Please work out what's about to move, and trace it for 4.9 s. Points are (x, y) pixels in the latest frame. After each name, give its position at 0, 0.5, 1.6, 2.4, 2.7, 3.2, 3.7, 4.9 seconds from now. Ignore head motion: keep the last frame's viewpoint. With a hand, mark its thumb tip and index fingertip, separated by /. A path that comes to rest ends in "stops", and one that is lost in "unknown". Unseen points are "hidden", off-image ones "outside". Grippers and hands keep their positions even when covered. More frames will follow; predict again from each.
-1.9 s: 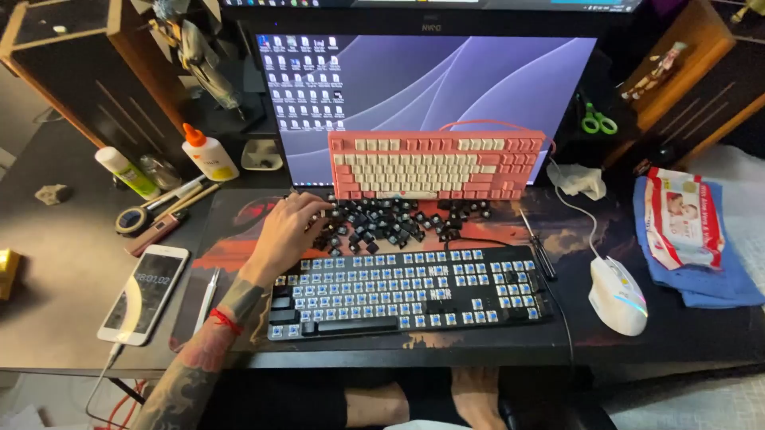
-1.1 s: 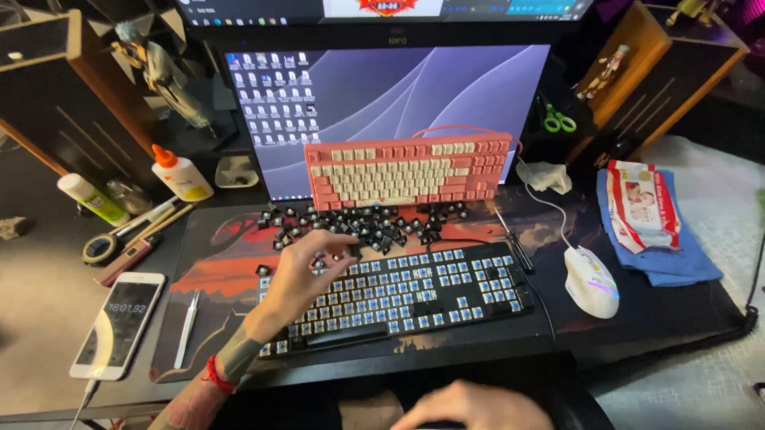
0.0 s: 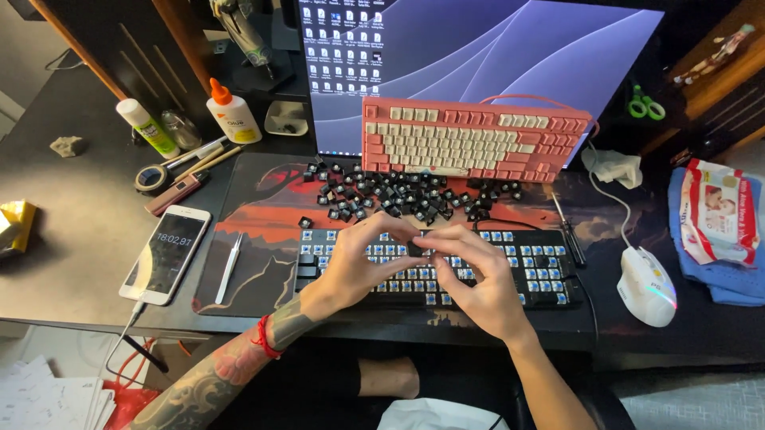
small black keycap: (428, 253) (408, 246) (347, 284) (346, 278) (341, 278) (342, 272) (331, 288) (331, 288)
small black keycap: hidden hidden hidden hidden hidden hidden (357, 221) (361, 237)
left hand: (423, 259)/(419, 233) (414, 254)/(395, 237) (306, 186)/(307, 181) (309, 190)/(309, 185) (307, 191)/(308, 186) (306, 231)/(315, 220) (353, 229)/(361, 205) (326, 204)/(333, 199)
right hand: (431, 256)/(418, 242) (403, 255)/(410, 238) (343, 284)/(338, 275) (340, 282)/(343, 274) (341, 282)/(344, 273) (341, 281)/(344, 273) (365, 242)/(363, 216) (361, 246)/(355, 229)

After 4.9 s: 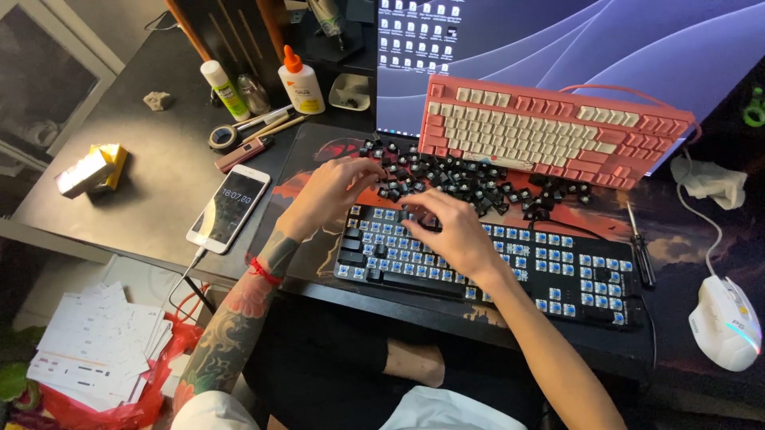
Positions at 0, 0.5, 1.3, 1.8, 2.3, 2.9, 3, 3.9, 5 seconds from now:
black keyboard with exposed blue switches: (483, 266) (483, 266) (483, 266) (486, 264) (468, 268) (459, 269) stops
small black keycap: (406, 216) (390, 229) hidden hidden hidden (369, 228) stops
small black keycap: hidden hidden hidden hidden hidden hidden hidden (412, 190) (393, 222)
left hand: (377, 179)/(384, 175) (367, 177)/(373, 175) (397, 244)/(406, 201) (401, 304)/(431, 212) (382, 285)/(392, 201) (338, 185)/(341, 176) (362, 185)/(353, 181) (405, 196)/(421, 182) (361, 187)/(366, 168)
right hand: (405, 225)/(402, 207) (390, 233)/(393, 233) (525, 292)/(539, 211) (593, 327)/(611, 257) (627, 288)/(633, 259) (619, 268)/(625, 251) (627, 259)/(630, 242) (506, 245)/(505, 222) (385, 233)/(380, 222)

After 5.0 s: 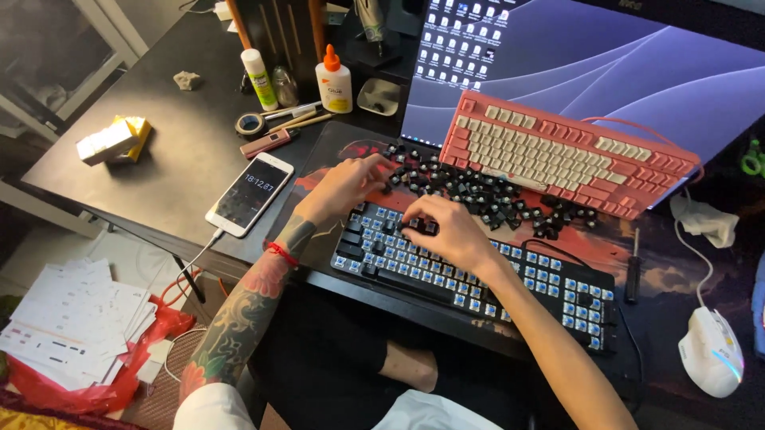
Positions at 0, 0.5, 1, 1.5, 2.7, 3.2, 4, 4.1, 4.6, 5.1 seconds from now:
left hand: (384, 187)/(391, 170) (376, 176)/(384, 183) (379, 182)/(386, 182) (401, 219)/(392, 201) (398, 183)/(386, 194) (395, 191)/(404, 191) (397, 195)/(403, 194) (397, 194)/(403, 194) (397, 190)/(404, 186) (395, 189)/(402, 187)
right hand: (407, 234)/(404, 222) (405, 234)/(401, 230) (406, 235)/(407, 235) (435, 263)/(423, 246) (577, 232)/(574, 215) (576, 225)/(574, 214) (544, 211)/(553, 205) (542, 219)/(546, 208) (487, 225)/(483, 213) (518, 221)/(521, 200)

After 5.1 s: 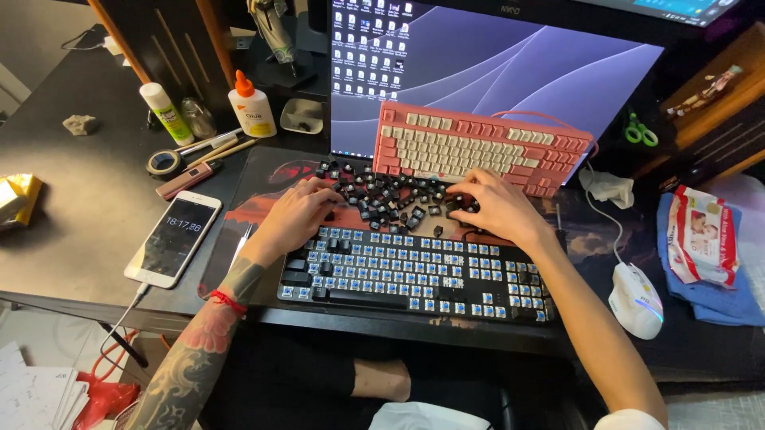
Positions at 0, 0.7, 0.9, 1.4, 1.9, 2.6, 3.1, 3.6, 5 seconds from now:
wide black keycap: hidden (432, 205) (441, 214) (496, 246) (473, 279) (455, 280) (452, 278) (455, 279) (473, 260)
right hand: (453, 216)/(453, 196) (429, 211)/(429, 188) (438, 222)/(438, 198) (505, 251)/(499, 238) (479, 287)/(472, 273) (471, 283)/(464, 281) (467, 285)/(461, 280) (471, 280)/(462, 276) (484, 265)/(480, 260)

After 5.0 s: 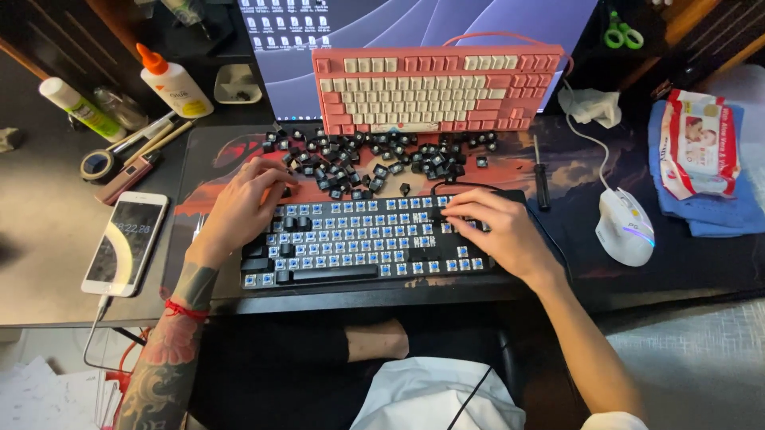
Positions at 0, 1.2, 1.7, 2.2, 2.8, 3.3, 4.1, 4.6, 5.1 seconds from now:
wide black keycap: (439, 215) (424, 214) stops
left hand: (282, 185)/(291, 184) (286, 186)/(293, 183) (283, 180)/(290, 176) (311, 210)/(302, 203) (296, 194)/(293, 199) (276, 181)/(282, 175) (249, 168)/(269, 136) (259, 177)/(291, 184) (271, 176)/(292, 183)
right hand: (449, 219)/(443, 215) (430, 218)/(421, 212) (427, 221)/(427, 218) (449, 195)/(445, 195) (417, 299)/(406, 227) (416, 178)/(418, 156) (364, 164)/(359, 156) (395, 156)/(377, 152) (428, 143)/(422, 137)

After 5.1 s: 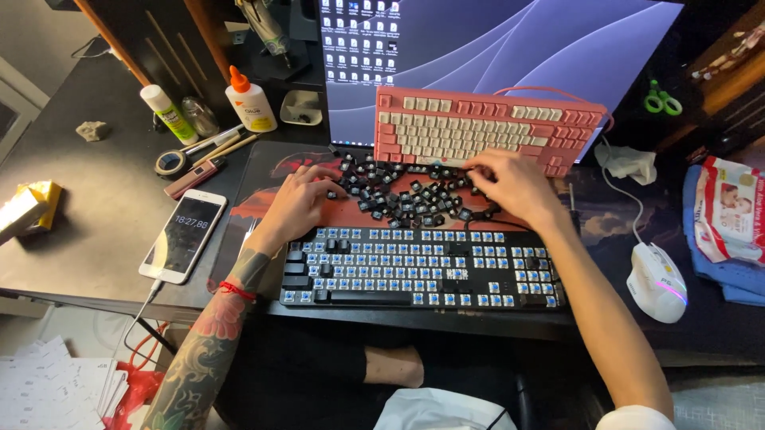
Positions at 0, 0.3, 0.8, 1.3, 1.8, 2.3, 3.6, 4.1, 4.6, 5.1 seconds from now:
wide black keycap: hidden hidden (409, 184) (402, 217) (428, 249) (457, 268) (456, 271) (453, 269) stops
left hand: (322, 191)/(341, 200) (323, 194)/(340, 199) (348, 187)/(358, 165) (398, 228)/(406, 203) (421, 262)/(431, 238) (437, 290)/(450, 274) (444, 271)/(448, 266) (442, 269)/(447, 262) stops
right hand: (471, 179)/(466, 172) (424, 177)/(426, 174) (418, 184)/(412, 186) (417, 218)/(409, 204) (437, 258)/(429, 245) (473, 280)/(463, 270) (472, 273)/(464, 274) stops

